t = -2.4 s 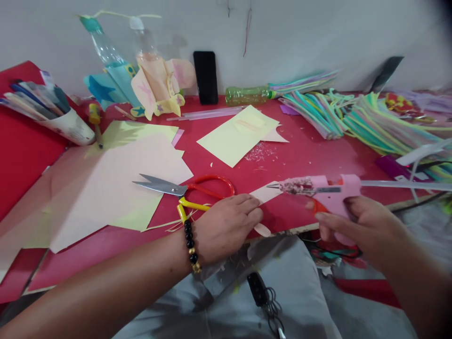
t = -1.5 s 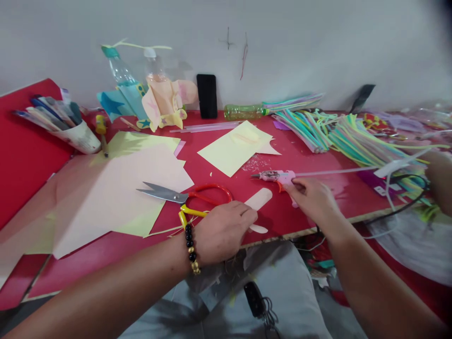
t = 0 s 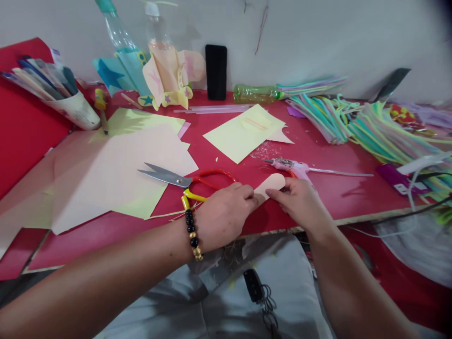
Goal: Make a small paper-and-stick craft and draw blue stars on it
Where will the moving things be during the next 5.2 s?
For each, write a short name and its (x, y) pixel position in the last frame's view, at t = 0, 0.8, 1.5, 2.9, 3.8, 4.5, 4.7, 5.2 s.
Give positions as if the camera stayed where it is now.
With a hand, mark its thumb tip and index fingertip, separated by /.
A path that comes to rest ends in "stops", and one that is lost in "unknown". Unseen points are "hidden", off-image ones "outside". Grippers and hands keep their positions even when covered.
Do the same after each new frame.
left hand: (249, 212)/(259, 208) (253, 210)/(267, 199) (254, 208)/(267, 198) (250, 202)/(252, 204) (252, 204)/(256, 205) stops
right hand: (267, 189)/(267, 190) (268, 189)/(267, 191) (267, 189)/(270, 194) (265, 191)/(268, 194) (266, 196)/(264, 199) (268, 198)/(267, 203) (268, 199)/(262, 198) (270, 200)/(260, 199)

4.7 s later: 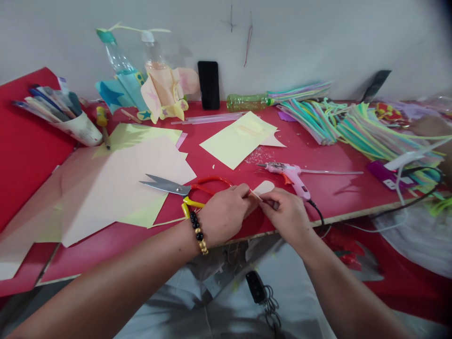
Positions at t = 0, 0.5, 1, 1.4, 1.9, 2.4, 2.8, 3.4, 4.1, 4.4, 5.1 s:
small folded peach paper fin: (256, 196) (253, 198) (252, 200) (251, 204) (251, 206) (251, 207) (250, 207) (252, 211) (251, 208) hidden hidden
left hand: (246, 208)/(249, 210) (247, 210)/(251, 210) (238, 199)/(245, 206) (252, 202)/(256, 200) (248, 205)/(252, 203) (248, 204)/(251, 202) (247, 204)/(258, 199) (254, 213)/(257, 215) (252, 209)/(254, 209) (250, 211)/(258, 205) (249, 212)/(257, 205)
right hand: (263, 201)/(258, 201) (265, 202)/(256, 202) (264, 203)/(255, 203) (265, 203)/(256, 205) (266, 204)/(256, 206) (272, 206)/(258, 200) (273, 209)/(258, 200) stops

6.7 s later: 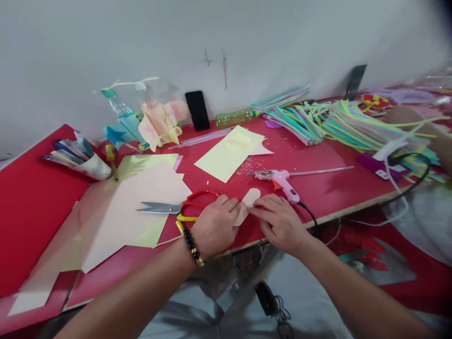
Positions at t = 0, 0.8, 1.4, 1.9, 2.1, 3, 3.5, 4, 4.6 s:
rounded peach paper strip: (247, 204) (241, 216) (232, 229) (229, 237) (231, 245) (237, 263) (216, 251) (213, 251) (213, 253)
small folded peach paper fin: (241, 216) (230, 212) (220, 232) (223, 252) (219, 269) (230, 275) hidden hidden hidden
left hand: (240, 221)/(248, 208) (238, 214)/(236, 214) (236, 240)/(234, 235) (230, 256)/(234, 251) (230, 266)/(232, 261) (225, 302)/(222, 282) (223, 265)/(213, 254) (210, 255)/(204, 256) (204, 249)/(195, 254)
right hand: (262, 219)/(248, 210) (250, 224)/(251, 207) (245, 237)/(249, 224) (245, 245)/(247, 232) (247, 251)/(248, 239) (250, 266)/(252, 256) (234, 272)/(239, 261) (226, 268)/(223, 267) (224, 269)/(225, 270)

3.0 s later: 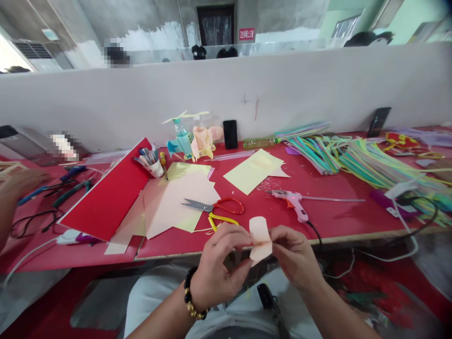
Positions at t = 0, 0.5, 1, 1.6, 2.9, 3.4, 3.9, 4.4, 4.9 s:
rounded peach paper strip: (260, 239) (246, 233) (244, 233) (244, 234) (244, 217) (254, 198) (255, 197) (254, 197) (251, 196)
white cup of markers: (155, 169) (155, 169) (155, 169) (155, 169) (155, 169) (153, 167) (156, 165) (172, 167) (228, 219)
left hand: (250, 261)/(253, 244) (250, 241)/(243, 236) (243, 234)/(238, 235) (239, 230)/(232, 233) (225, 209)/(225, 202) (160, 163)/(148, 165) (168, 157)/(156, 158) (181, 169)/(171, 163) (233, 225)/(228, 210)
right hand: (266, 245)/(268, 241) (256, 247)/(259, 245) (251, 245)/(247, 247) (249, 246)/(248, 249) (249, 221)/(252, 226) (259, 201)/(262, 196) (258, 202)/(261, 198) (259, 200)/(263, 200) (248, 202)/(240, 188)

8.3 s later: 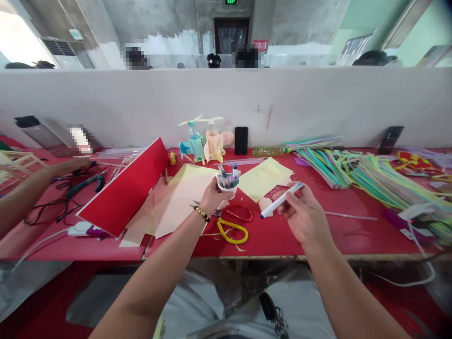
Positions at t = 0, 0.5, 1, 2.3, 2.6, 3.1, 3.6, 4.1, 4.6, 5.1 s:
white marker with blue tip: (281, 200) (274, 219) (273, 275) (307, 245) (301, 239) (298, 233) (302, 236) (303, 235) (306, 238) (234, 237)
jagged peach paper scrap: (290, 182) (290, 182) (290, 182) (290, 182) (290, 182) (290, 182) (295, 183) (301, 167) (280, 184) (217, 255)
left hand: (235, 194)/(229, 183) (235, 185)/(227, 176) (251, 262)/(255, 252) (231, 251)/(230, 261) (232, 241)/(231, 241) (242, 211)/(249, 216) (292, 187)/(290, 182) (292, 164)/(287, 167) (265, 179)/(256, 187) (207, 241)/(204, 235)
right hand: (288, 193)/(292, 188) (274, 207)/(269, 197) (253, 250)/(257, 252) (301, 241)/(296, 242) (299, 237)/(294, 235) (295, 234)/(291, 234) (301, 237)/(298, 237) (302, 235)/(298, 235) (305, 239)/(301, 239) (226, 238)/(226, 239)

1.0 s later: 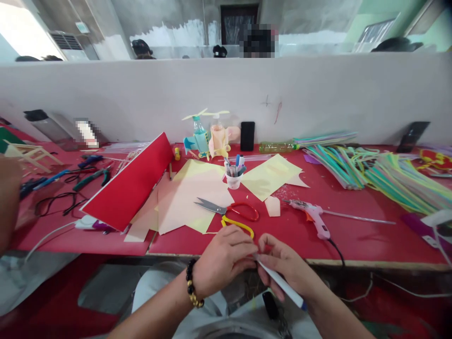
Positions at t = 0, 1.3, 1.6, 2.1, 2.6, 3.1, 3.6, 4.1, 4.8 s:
white marker with blue tip: (280, 282) (320, 252) (312, 244) (308, 237) (313, 240) (313, 239) (316, 243) (238, 238) (230, 228)
jagged peach paper scrap: (297, 181) (297, 181) (297, 181) (297, 181) (304, 182) (311, 166) (290, 184) (220, 255) (215, 255)
left hand: (257, 266)/(262, 256) (236, 254)/(234, 263) (237, 243)/(236, 243) (248, 211)/(255, 217) (300, 186)/(298, 180) (302, 162)/(296, 165) (274, 178)/(264, 186) (210, 240)/(207, 234) (207, 241)/(203, 232)
right hand: (259, 254)/(263, 255) (314, 247)/(307, 248) (309, 241)/(304, 239) (305, 237)/(301, 237) (311, 241)/(308, 241) (312, 240)/(308, 238) (316, 243)/(311, 243) (230, 239)/(230, 239) (220, 230)/(222, 231)

